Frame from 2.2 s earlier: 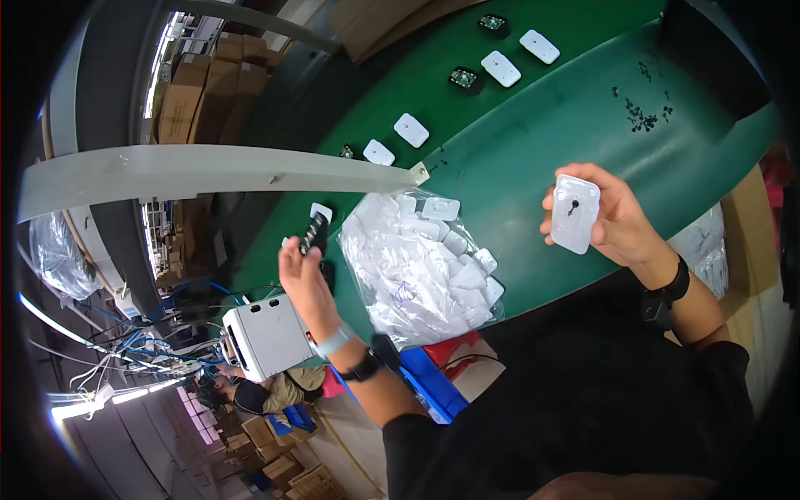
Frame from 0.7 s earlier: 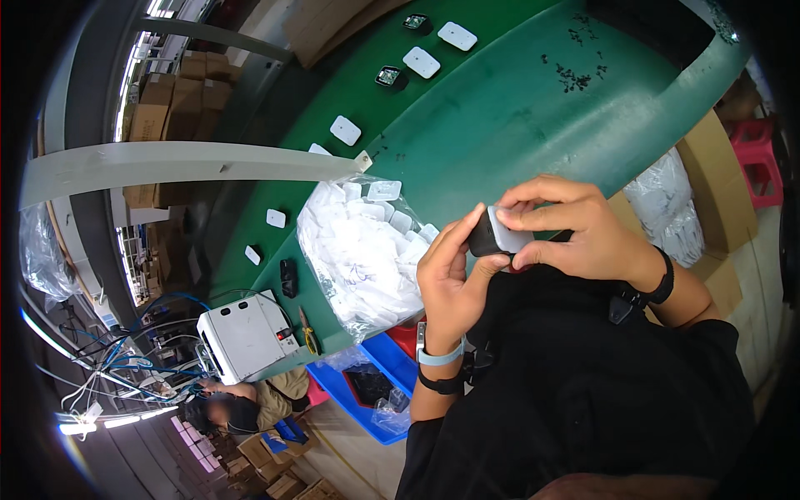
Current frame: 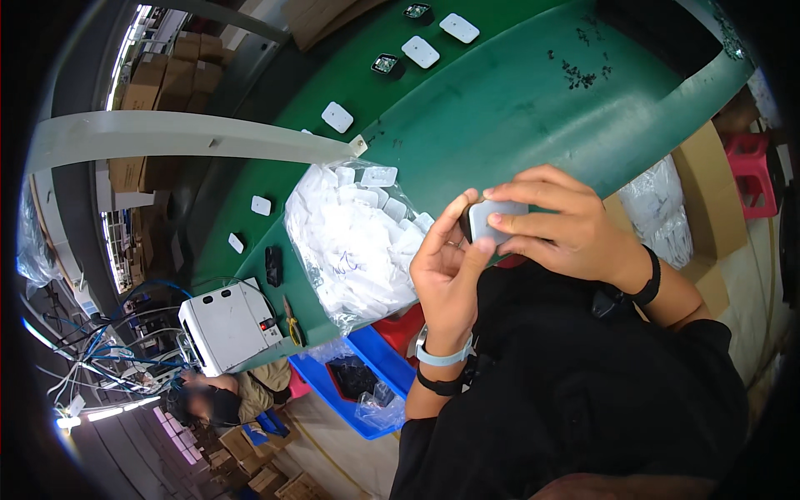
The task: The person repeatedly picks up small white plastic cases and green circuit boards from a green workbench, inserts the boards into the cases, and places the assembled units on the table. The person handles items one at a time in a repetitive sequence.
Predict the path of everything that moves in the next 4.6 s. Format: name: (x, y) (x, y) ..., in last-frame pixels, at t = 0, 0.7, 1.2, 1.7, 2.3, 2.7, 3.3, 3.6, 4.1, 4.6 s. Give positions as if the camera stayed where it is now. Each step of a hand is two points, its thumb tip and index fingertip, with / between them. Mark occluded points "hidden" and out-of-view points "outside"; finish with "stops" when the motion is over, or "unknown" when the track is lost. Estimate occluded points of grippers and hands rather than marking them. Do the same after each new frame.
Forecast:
white plastic cover: (496, 221) (499, 226) (500, 248) (494, 261) (461, 98) (462, 19) stops
black case with circuit board: (469, 222) (487, 215) (487, 231) (483, 239) hidden hidden hidden hidden hidden hidden
white plastic cover: hidden hidden hidden hidden hidden hidden (414, 206) (448, 206) (469, 205) (475, 209)
left hand: (489, 242)/(463, 192) (477, 238)/(461, 201) (472, 252)/(460, 217) (471, 259)/(462, 229) (446, 191)/(434, 173) (384, 197)/(382, 180) (411, 219)/(407, 206) (448, 229)/(444, 207) (473, 220)/(461, 200) (482, 223)/(461, 199)
right hand: (510, 240)/(502, 210) (511, 230)/(504, 198) (510, 246)/(507, 218) (504, 251)/(508, 230) (497, 113)/(495, 98) (491, 19)/(495, 9) (573, 54)/(571, 52) (576, 60)/(573, 58) (614, 74)/(610, 72) (612, 77)/(611, 73)

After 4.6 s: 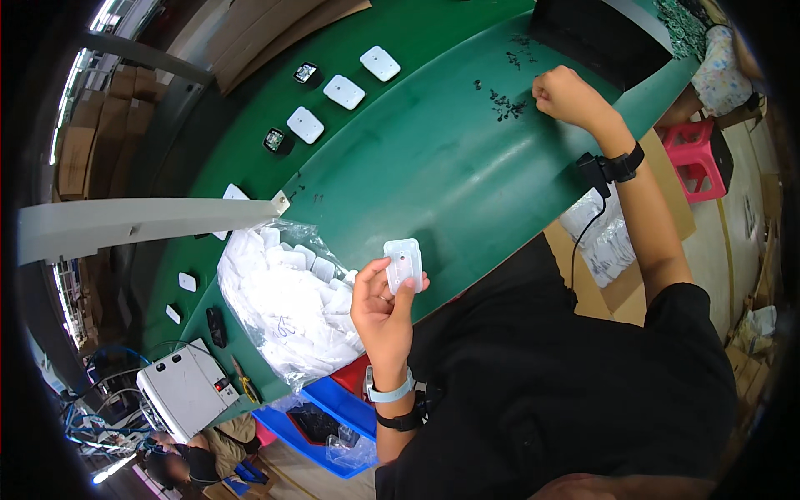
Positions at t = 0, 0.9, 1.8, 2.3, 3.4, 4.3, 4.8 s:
white plastic cover: (402, 265) (416, 261) (427, 262) (411, 273) (386, 218) (411, 217) (485, 264)
black case with circuit board: hidden (196, 233) (196, 233) (196, 233) (196, 233) (173, 302) (409, 293)
small black button: hidden (551, 93) (431, 254) (419, 262) (405, 205) (417, 213) (483, 248)
left hand: (411, 279)/(387, 256) (423, 276)/(395, 245) (439, 276)/(403, 236) (433, 282)/(390, 248) (240, 257)/(242, 248) (173, 301)/(167, 290) (431, 312)/(390, 295)
right hand: (546, 99)/(545, 95) (563, 97)/(557, 90) (447, 251)/(441, 244) (429, 262)/(428, 253) (416, 225)/(387, 176) (457, 220)/(395, 189) (540, 275)/(443, 209)

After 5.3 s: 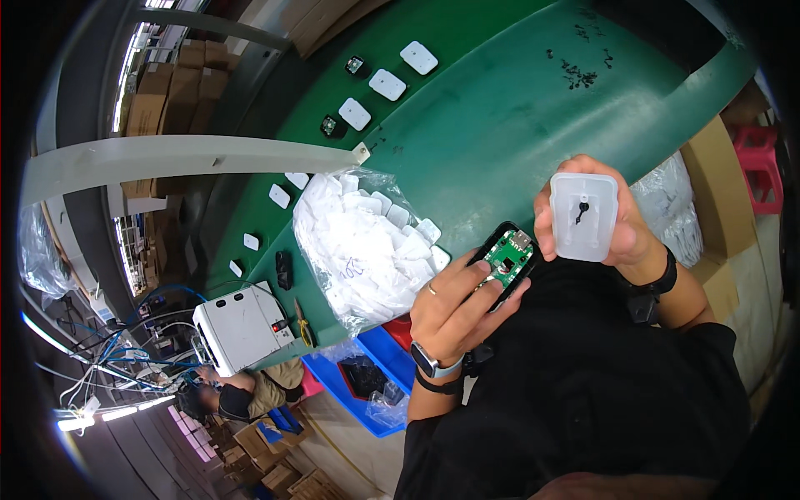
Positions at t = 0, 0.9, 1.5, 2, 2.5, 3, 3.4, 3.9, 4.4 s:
white plastic cover: (582, 216) (510, 213) (502, 218) (479, 183) (436, 38) (415, 51) stops
black case with circuit board: (505, 261) (500, 243) (487, 227) (478, 180) hidden hidden hidden hidden hidden
white plastic cover: hidden hidden hidden hidden hidden hidden (437, 202) (476, 210) (502, 199)
left hand: (519, 283)/(493, 282) (504, 272)/(454, 217) (505, 247)/(473, 207) (478, 196)/(459, 171) (386, 217)/(366, 200) (387, 211)/(366, 189) (433, 189)/(441, 191) (475, 206)/(479, 196) (520, 207)/(518, 189)
right hand: (639, 244)/(541, 169) (531, 261)/(513, 193) (516, 256)/(507, 213) (501, 189)/(473, 156) (452, 37)/(451, 23) (608, 80)/(609, 76) (590, 88)/(588, 81) (569, 121)/(566, 121) (534, 199)/(534, 189)

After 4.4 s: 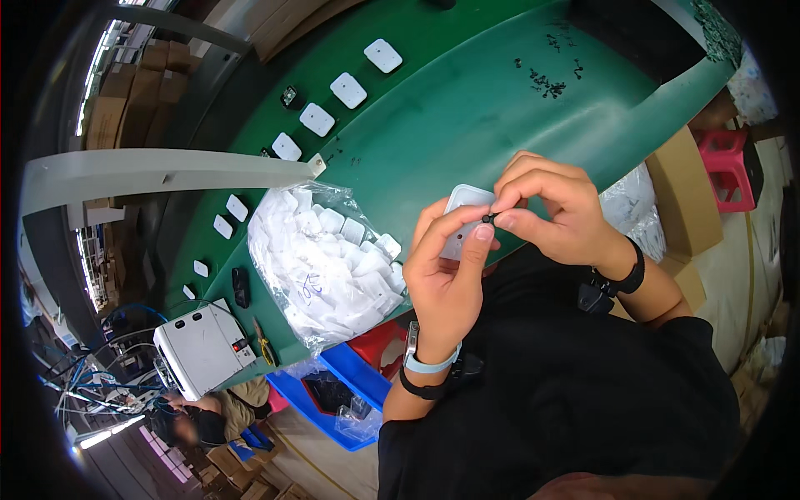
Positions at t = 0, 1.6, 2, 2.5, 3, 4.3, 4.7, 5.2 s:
white plastic cover: (466, 220) (443, 226) (454, 239) (456, 232) (451, 225) (445, 180) (468, 167) (460, 199)
black case with circuit board: (268, 152) (268, 152) (268, 152) (268, 152) (268, 152) (268, 152) (260, 194) (254, 245)
small black button: (488, 219) (469, 240) (459, 237) (457, 229) (451, 221) (459, 171) (483, 161) (467, 191)
left hand: (486, 228)/(483, 209) (465, 241)/(451, 209) (480, 255)/(469, 218) (475, 244)/(461, 213) (455, 237)/(428, 200) (294, 211)/(300, 220) (251, 175)/(251, 178) (248, 261)/(237, 235)
right hand: (500, 220)/(501, 209) (486, 239)/(481, 234) (477, 242)/(469, 233) (469, 230)/(447, 204) (457, 223)/(444, 197) (473, 197)/(436, 141) (501, 181)/(466, 135) (498, 207)/(442, 162)

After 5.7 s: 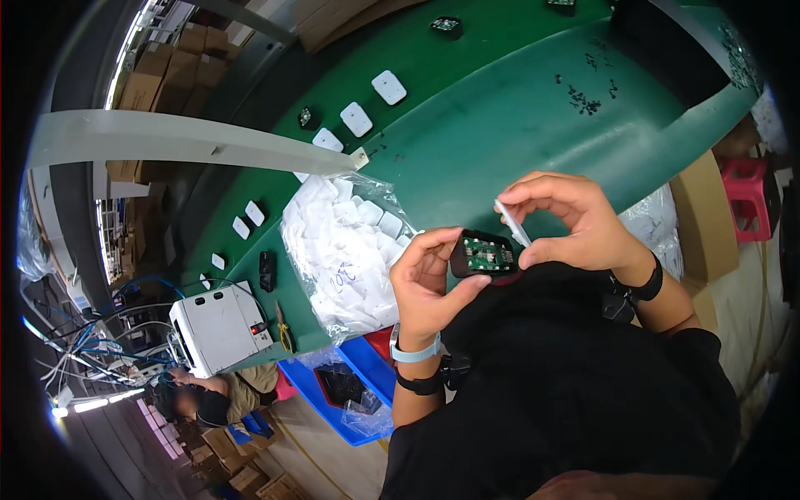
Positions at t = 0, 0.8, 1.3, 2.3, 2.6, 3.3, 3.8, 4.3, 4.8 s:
white plastic cover: (512, 224) (473, 226) (481, 42) (454, 46) stops
black case with circuit board: (484, 255) (452, 234) hidden hidden hidden hidden hidden hidden hidden
white plastic cover: hidden hidden hidden hidden hidden (468, 225) (488, 229) (491, 234) (484, 234)
small black button: hidden hidden hidden hidden hidden hidden (503, 224) (496, 230) (484, 239)
left hand: (483, 278)/(455, 226) (469, 247)/(440, 212) (427, 235)/(416, 221) (378, 235)/(379, 230) (357, 234)/(359, 225) (460, 220)/(459, 196) (485, 225)/(478, 196) (483, 235)/(480, 207) (478, 236)/(472, 217)
right hand: (523, 263)/(502, 198) (486, 258)/(483, 227) (485, 60)/(494, 48) (610, 115)/(611, 112) (620, 89)/(620, 86) (618, 97)/(621, 96) (524, 227)/(527, 220) (516, 236)/(518, 226) (498, 243)/(489, 208)

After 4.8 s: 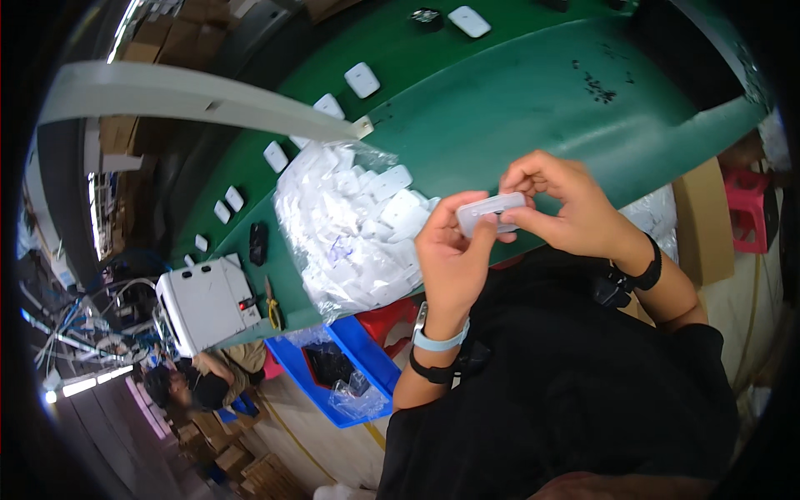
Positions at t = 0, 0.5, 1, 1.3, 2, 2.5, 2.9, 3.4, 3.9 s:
white plastic cover: (491, 214) (451, 189) (501, 132) (495, 134) (500, 135) (526, 166) (547, 199) (534, 221) (518, 224)
black case with circuit board: (298, 90) (298, 90) (298, 90) (298, 90) (261, 104) (320, 201) (478, 225) (484, 234) (499, 232)
small black button: (499, 215) (438, 184) hidden hidden hidden (524, 157) (553, 188) (535, 216) hidden
left hand: (492, 212)/(486, 192) (413, 195)/(419, 185) (289, 169)/(290, 168) (250, 148)/(248, 145) (265, 121)/(259, 125) (339, 245)/(301, 215) (487, 250)/(451, 202) (497, 256)/(469, 201) (517, 259)/(500, 201)
right hand: (513, 221)/(507, 182) (487, 199)/(468, 165) (515, 163)/(514, 157) (521, 144)/(508, 123) (513, 145)/(497, 129) (555, 165)/(502, 124) (569, 225)/(545, 153) (544, 246)/(520, 177) (536, 259)/(516, 200)

